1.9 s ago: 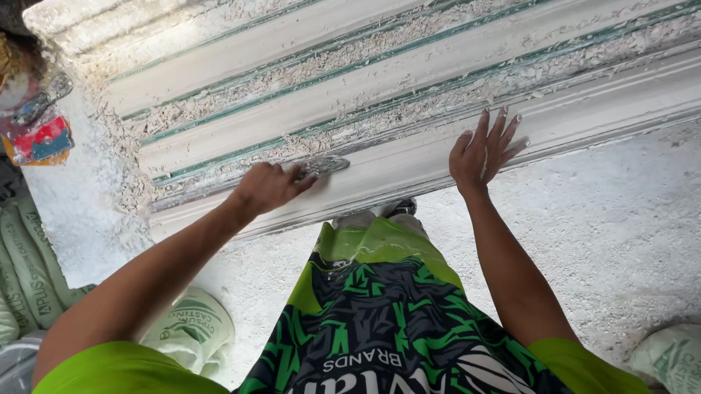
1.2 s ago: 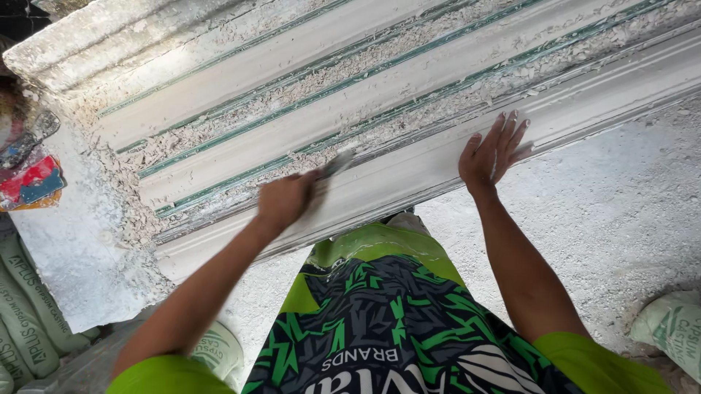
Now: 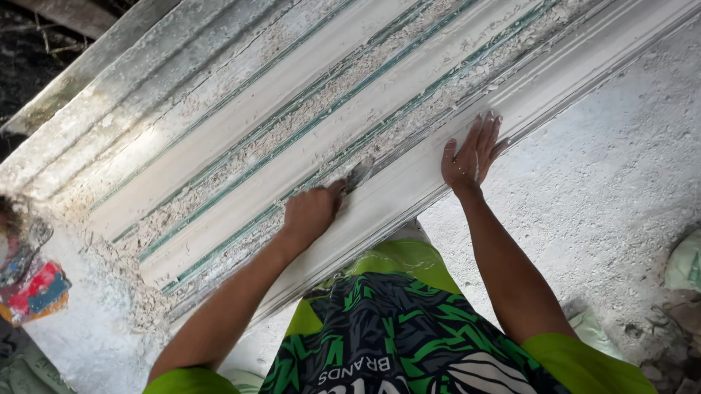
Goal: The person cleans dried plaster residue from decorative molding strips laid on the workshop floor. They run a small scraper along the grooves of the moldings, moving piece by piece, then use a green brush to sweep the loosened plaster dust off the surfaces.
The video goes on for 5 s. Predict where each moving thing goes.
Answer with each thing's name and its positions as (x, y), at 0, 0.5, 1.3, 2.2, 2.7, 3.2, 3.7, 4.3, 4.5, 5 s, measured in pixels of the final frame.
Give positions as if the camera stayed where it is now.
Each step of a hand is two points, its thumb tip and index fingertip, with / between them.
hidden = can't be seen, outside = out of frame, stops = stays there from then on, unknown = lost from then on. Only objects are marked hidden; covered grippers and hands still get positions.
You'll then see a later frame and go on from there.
small plaster-crusted metal scraper: (355, 177) (398, 154) (389, 166) (371, 175) (497, 76) (368, 152) (394, 139) (466, 89) (411, 130) (518, 54)
left hand: (339, 197)/(343, 181) (374, 178)/(396, 159) (364, 191)/(383, 175) (343, 201)/(368, 184) (483, 96)/(496, 83) (362, 168)/(356, 152) (382, 161)/(379, 143) (456, 109)/(456, 90) (402, 146)/(399, 129) (507, 68)/(510, 52)
right hand: (454, 137)/(482, 114) (454, 131)/(482, 110) (458, 132)/(495, 120) (452, 135)/(489, 120) (440, 160)/(466, 129) (514, 68)/(528, 44) (526, 66)/(540, 42) (530, 62)/(548, 36) (531, 59)/(565, 33) (548, 53)/(584, 30)

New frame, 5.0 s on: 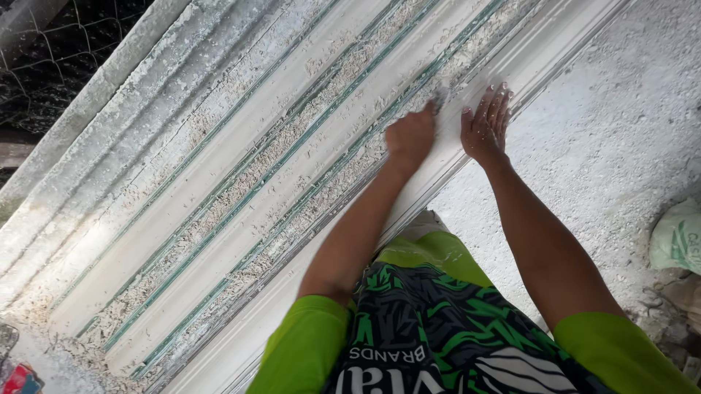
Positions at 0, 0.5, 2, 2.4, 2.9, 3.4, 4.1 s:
small plaster-crusted metal scraper: (436, 101) (398, 141) (461, 92) (384, 164) (462, 86) (448, 82) (474, 55)
left hand: (427, 116)/(430, 99) (390, 161)/(391, 141) (444, 119)/(462, 99) (368, 188)/(388, 167) (448, 109)/(454, 99) (435, 102)/(440, 87) (464, 77)/(463, 67)
right hand: (462, 97)/(493, 71) (456, 111)/(486, 92) (520, 32)/(514, 20) (523, 29)/(517, 15) (533, 18)/outside (532, 18)/outside (514, 59)/outside

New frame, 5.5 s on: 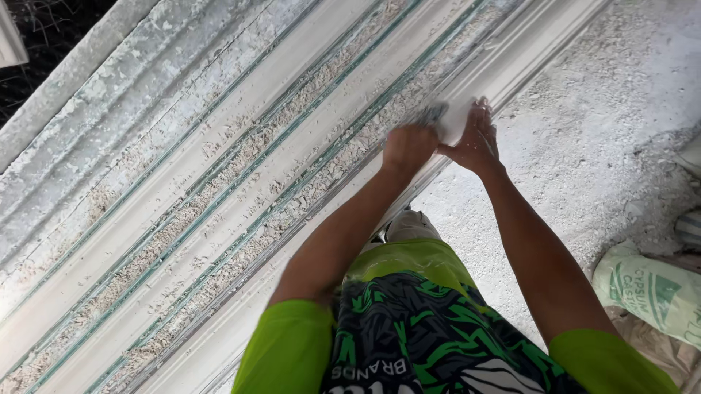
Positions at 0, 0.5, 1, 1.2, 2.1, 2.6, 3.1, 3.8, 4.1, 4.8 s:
small plaster-crusted metal scraper: (432, 116) (353, 190) (421, 115) (362, 167) (370, 147) (371, 148) (450, 72) (497, 59) (402, 141) (403, 112)
left hand: (423, 141)/(420, 142) (333, 220)/(349, 199) (397, 137)/(411, 123) (345, 194)/(360, 173) (363, 163)/(360, 149) (367, 165)/(361, 149) (446, 94)/(447, 72) (492, 71)/(495, 62) (369, 174)/(398, 146) (403, 127)/(398, 115)
right hand: (424, 149)/(478, 88) (421, 154)/(470, 108) (458, 122)/(462, 105) (485, 61)/(502, 35) (475, 76)/(505, 31) (480, 70)/(511, 22) (483, 63)/(516, 14) (484, 66)/(514, 15) (481, 75)/(513, 28) (532, 9)/outside

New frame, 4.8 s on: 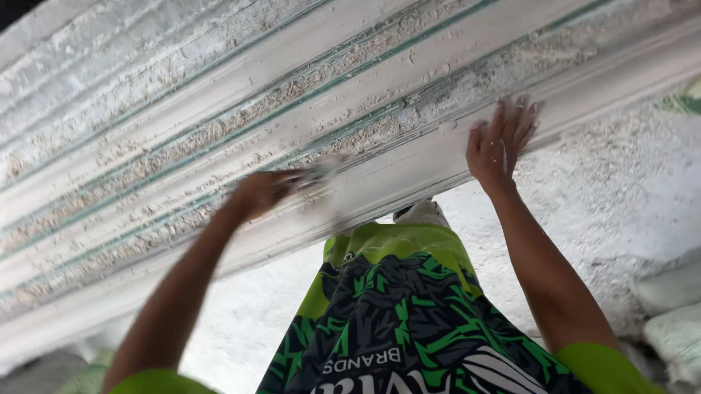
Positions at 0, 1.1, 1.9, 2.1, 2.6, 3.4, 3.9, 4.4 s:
small plaster-crusted metal scraper: (310, 175) (437, 114) (450, 118) (365, 164) (476, 125) (415, 147) (499, 116) (306, 185)
left hand: (300, 192)/(308, 175) (420, 133)/(419, 109) (426, 137)/(449, 109) (336, 182)/(351, 163) (451, 143)/(456, 137) (386, 161)/(393, 154) (483, 138)/(476, 133) (293, 192)/(293, 177)
right hand: (473, 119)/(503, 91) (482, 112)/(507, 83) (486, 123)/(548, 93) (472, 144)/(550, 99) (472, 146)/(552, 99) (473, 145)/(553, 98) (473, 142)/(556, 92) (473, 149)/(545, 108)

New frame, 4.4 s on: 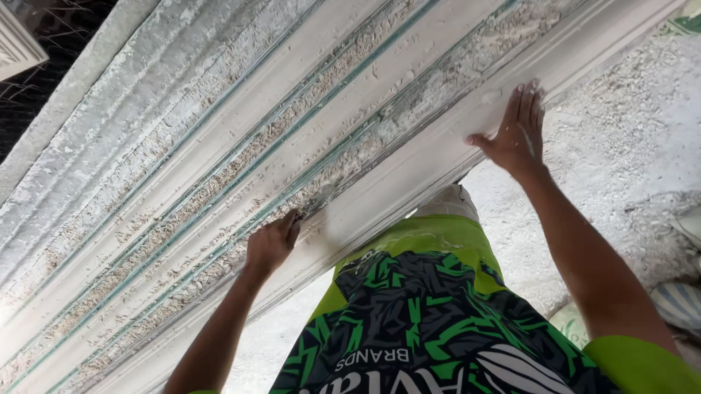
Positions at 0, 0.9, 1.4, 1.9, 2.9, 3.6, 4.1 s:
small plaster-crusted metal scraper: (307, 211) (405, 125) (402, 128) (406, 126) (468, 78) (467, 84) (472, 80)
left hand: (296, 222)/(293, 207) (400, 143)/(383, 144) (400, 137)/(383, 134) (400, 140)/(384, 144) (457, 94)/(440, 96) (457, 101)/(443, 95) (474, 90)/(455, 93)
right hand: (459, 136)/(522, 78) (539, 51)/(589, 5) (540, 49)/(594, 1) (547, 42)/outside (547, 42)/outside (545, 48)/(599, 4) (545, 48)/(599, 2)

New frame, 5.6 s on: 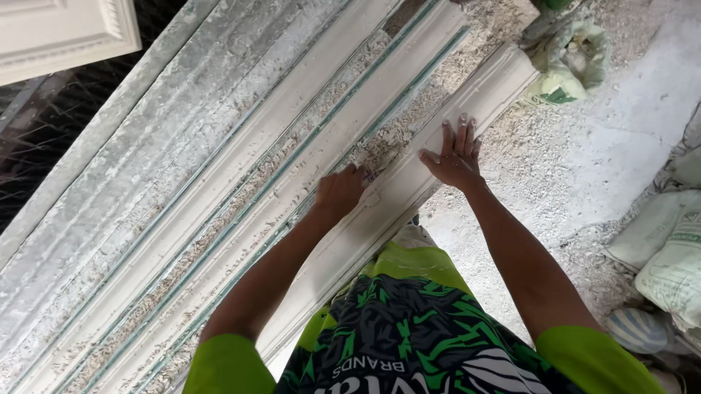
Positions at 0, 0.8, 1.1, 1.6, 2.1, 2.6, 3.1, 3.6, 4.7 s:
small plaster-crusted metal scraper: (367, 172) (403, 142) (477, 73) (439, 88) (398, 124) (435, 91) (376, 147) (312, 241) outside
left hand: (373, 179)/(370, 169) (404, 146)/(406, 139) (456, 88)/(456, 83) (435, 94)/(435, 86) (402, 121)/(403, 117) (426, 115)/(430, 104) (374, 163)/(377, 135) (331, 260)/(309, 253) outside
right hand: (412, 150)/(445, 112) (411, 162)/(442, 125) (408, 168)/(436, 135) (407, 171)/(432, 140) (409, 161)/(435, 126) (409, 156)/(436, 120) (406, 153)/(435, 116) (354, 169)/(346, 153) outside

